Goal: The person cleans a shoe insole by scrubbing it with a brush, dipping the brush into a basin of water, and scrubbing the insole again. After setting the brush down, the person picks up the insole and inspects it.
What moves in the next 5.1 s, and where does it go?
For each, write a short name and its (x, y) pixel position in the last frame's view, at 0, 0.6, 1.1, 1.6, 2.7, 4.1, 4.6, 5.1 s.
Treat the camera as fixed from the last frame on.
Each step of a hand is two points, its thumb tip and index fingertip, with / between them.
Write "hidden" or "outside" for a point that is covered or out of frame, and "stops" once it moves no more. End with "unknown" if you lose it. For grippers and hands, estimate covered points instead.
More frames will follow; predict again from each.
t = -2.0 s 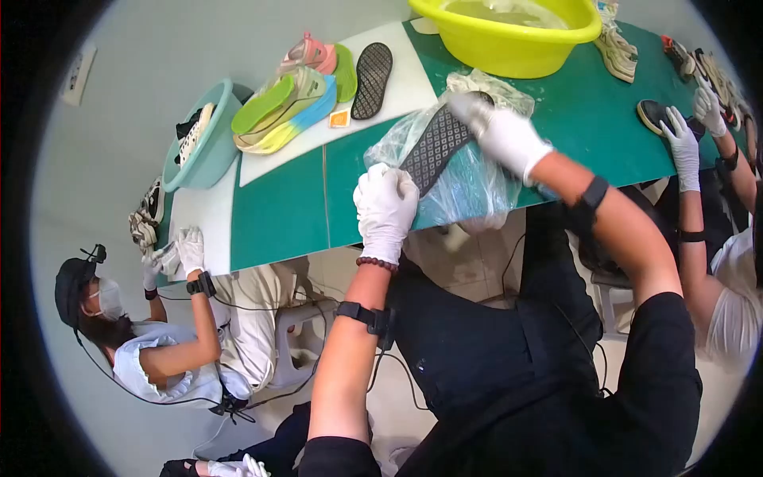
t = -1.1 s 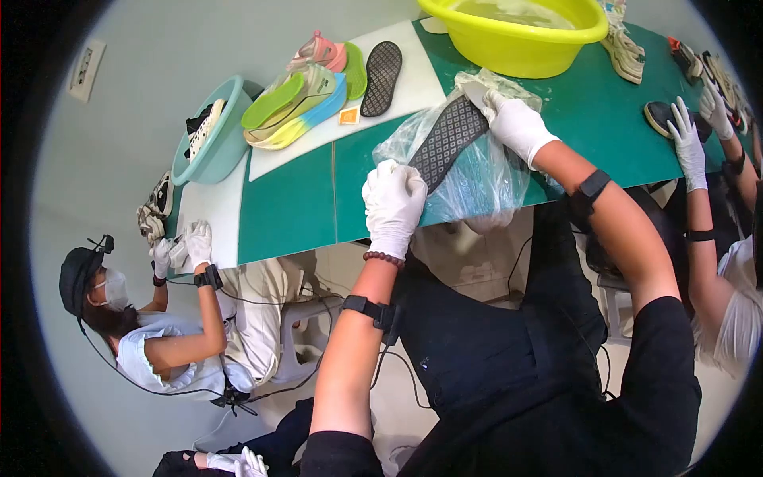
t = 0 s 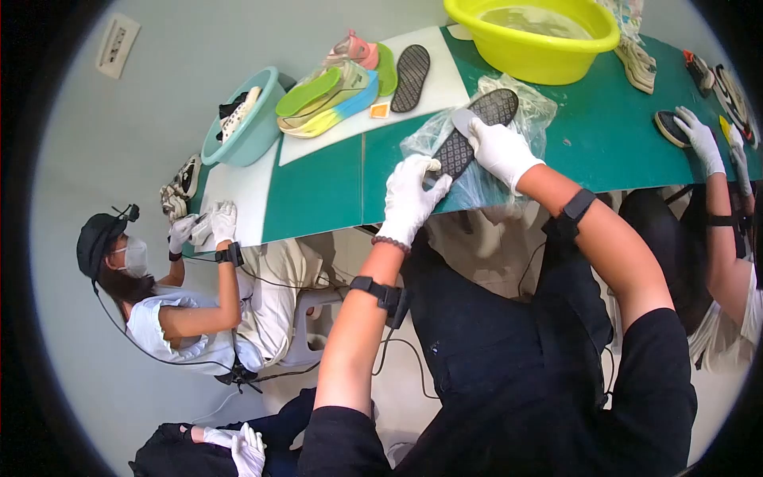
black patterned insole: (467, 138) (476, 121) (475, 123) (472, 126) (471, 129) (468, 131) (464, 137) (467, 131)
grey shoe brush: (470, 129) (463, 137) (461, 144) (455, 152) (461, 152) (460, 161) (496, 111) (468, 159)
right hand: (471, 138)/(473, 132) (466, 144)/(465, 136) (463, 153)/(465, 148) (461, 162)/(462, 155) (464, 158)/(463, 146) (466, 167)/(468, 156) (490, 113)/(499, 110) (467, 166)/(480, 158)

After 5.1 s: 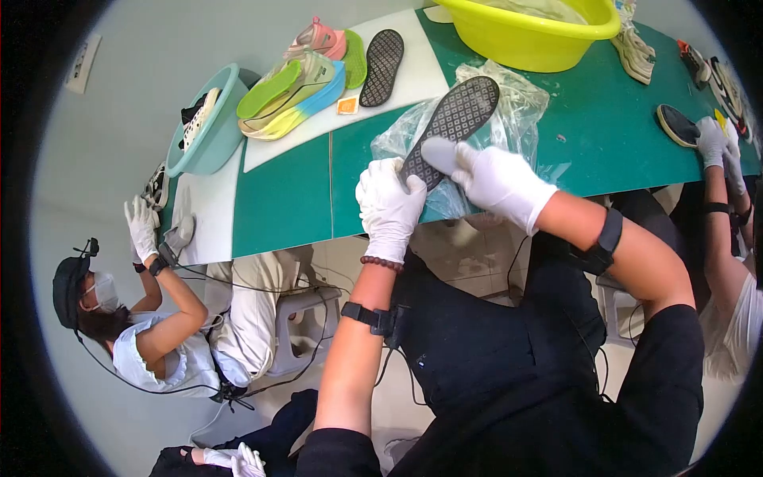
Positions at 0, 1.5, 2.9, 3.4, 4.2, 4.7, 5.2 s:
black patterned insole: (448, 128) (442, 136) (436, 142) (441, 139) (438, 140) (439, 138) (445, 134)
grey shoe brush: (451, 162) (482, 95) (459, 123) (469, 116) (454, 121) (455, 139) (557, 116)
right hand: (449, 172)/(464, 160) (473, 104)/(482, 107) (454, 122)/(469, 123) (465, 117)/(478, 119) (445, 119)/(466, 125) (451, 130)/(467, 126) (553, 131)/(574, 142)

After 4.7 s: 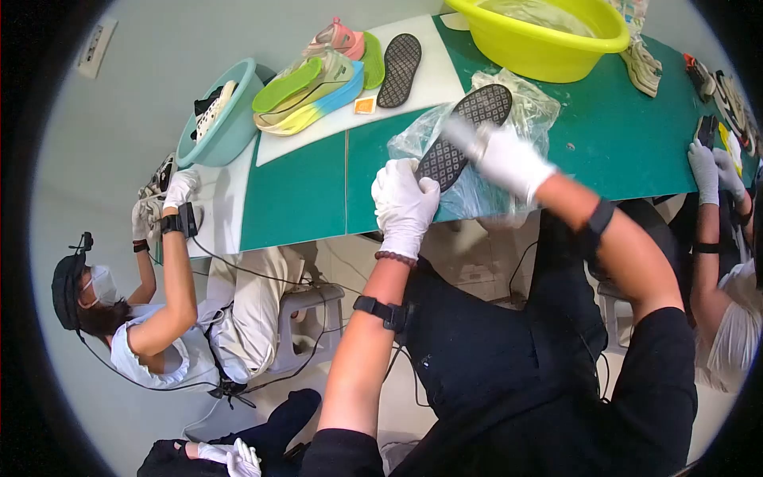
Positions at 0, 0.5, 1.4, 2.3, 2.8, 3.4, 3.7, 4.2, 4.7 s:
grey shoe brush: (471, 142) (568, 125) (584, 123) (576, 124) (569, 134) (495, 135) (505, 106) (491, 121) (487, 133)
left hand: (423, 180)/(411, 165) (425, 181)/(414, 167) (456, 189)/(418, 162) (458, 186)/(420, 160) (453, 186)/(414, 146) (460, 197)/(432, 164) (463, 208)/(439, 182) (464, 209)/(440, 189) (463, 205)/(440, 190)
right hand: (468, 134)/(483, 131) (564, 139)/(583, 150) (578, 142)/(590, 145) (571, 146)/(581, 139) (572, 158)/(566, 137) (516, 144)/(511, 134) (518, 113)/(524, 114) (510, 126)/(510, 128) (508, 135)/(506, 135)

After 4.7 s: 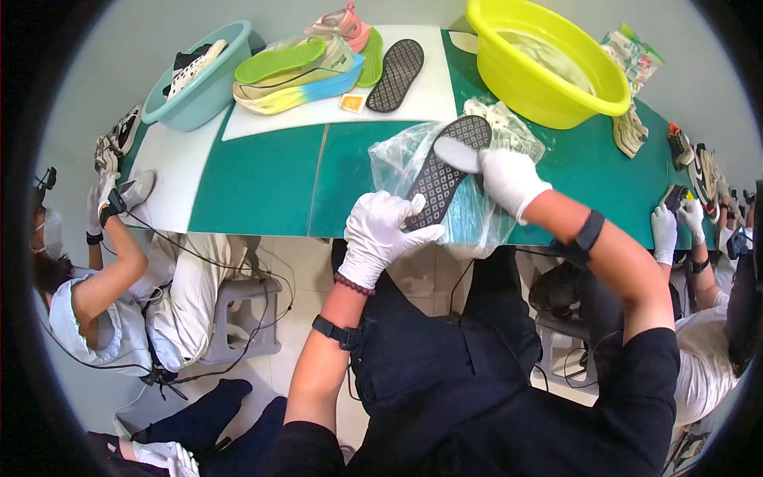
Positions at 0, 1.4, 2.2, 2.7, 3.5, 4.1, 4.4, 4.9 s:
grey shoe brush: (471, 161) (465, 163) (478, 143) (465, 164) (478, 150) (464, 163) (464, 178) (468, 161)

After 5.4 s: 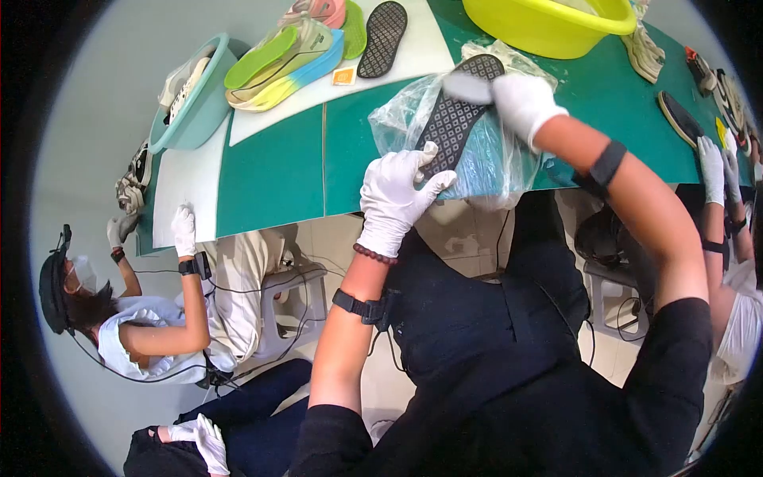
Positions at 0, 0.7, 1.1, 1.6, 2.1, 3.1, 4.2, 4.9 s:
black patterned insole: (454, 119) (452, 115) (455, 112) (458, 115) (467, 111) (463, 91) (444, 153) (451, 128)
grey shoe brush: (482, 92) (491, 80) (488, 83) (550, 88) (577, 117) (578, 118) (505, 139) (436, 155)
left hand: (450, 178)/(430, 154) (451, 178)/(429, 164) (448, 177)/(430, 164) (439, 168)/(428, 162) (434, 160)/(413, 132) (464, 41)/(453, 25) (429, 177)/(406, 169) (448, 181)/(400, 138)
right hand: (509, 107)/(509, 108) (507, 90)/(510, 92) (509, 93)/(510, 95) (565, 99)/(564, 97) (592, 124)/(590, 120) (592, 123)/(591, 120) (513, 151)/(505, 104) (452, 167)/(437, 144)

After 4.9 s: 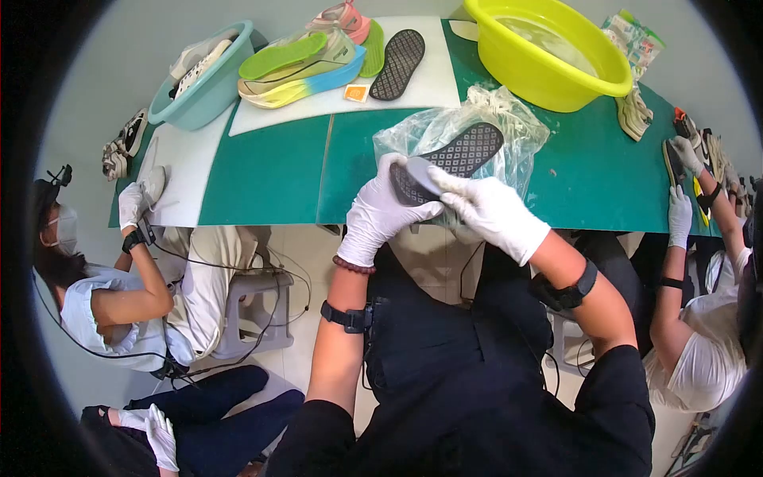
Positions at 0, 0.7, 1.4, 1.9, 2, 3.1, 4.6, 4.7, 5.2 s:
grey shoe brush: (434, 182) (487, 139) (486, 129) (456, 157) (445, 168) (509, 156) stops
left hand: (441, 207)/(402, 161) (435, 207)/(397, 178) stops
right hand: (447, 195)/(435, 172) (476, 144)/(482, 143) (476, 128)/(482, 143) (450, 153)/(451, 154) (445, 167)/(441, 161) (513, 165)/(554, 90) (548, 158)/(548, 156) (546, 159)/(547, 143) (612, 124)/(567, 101)

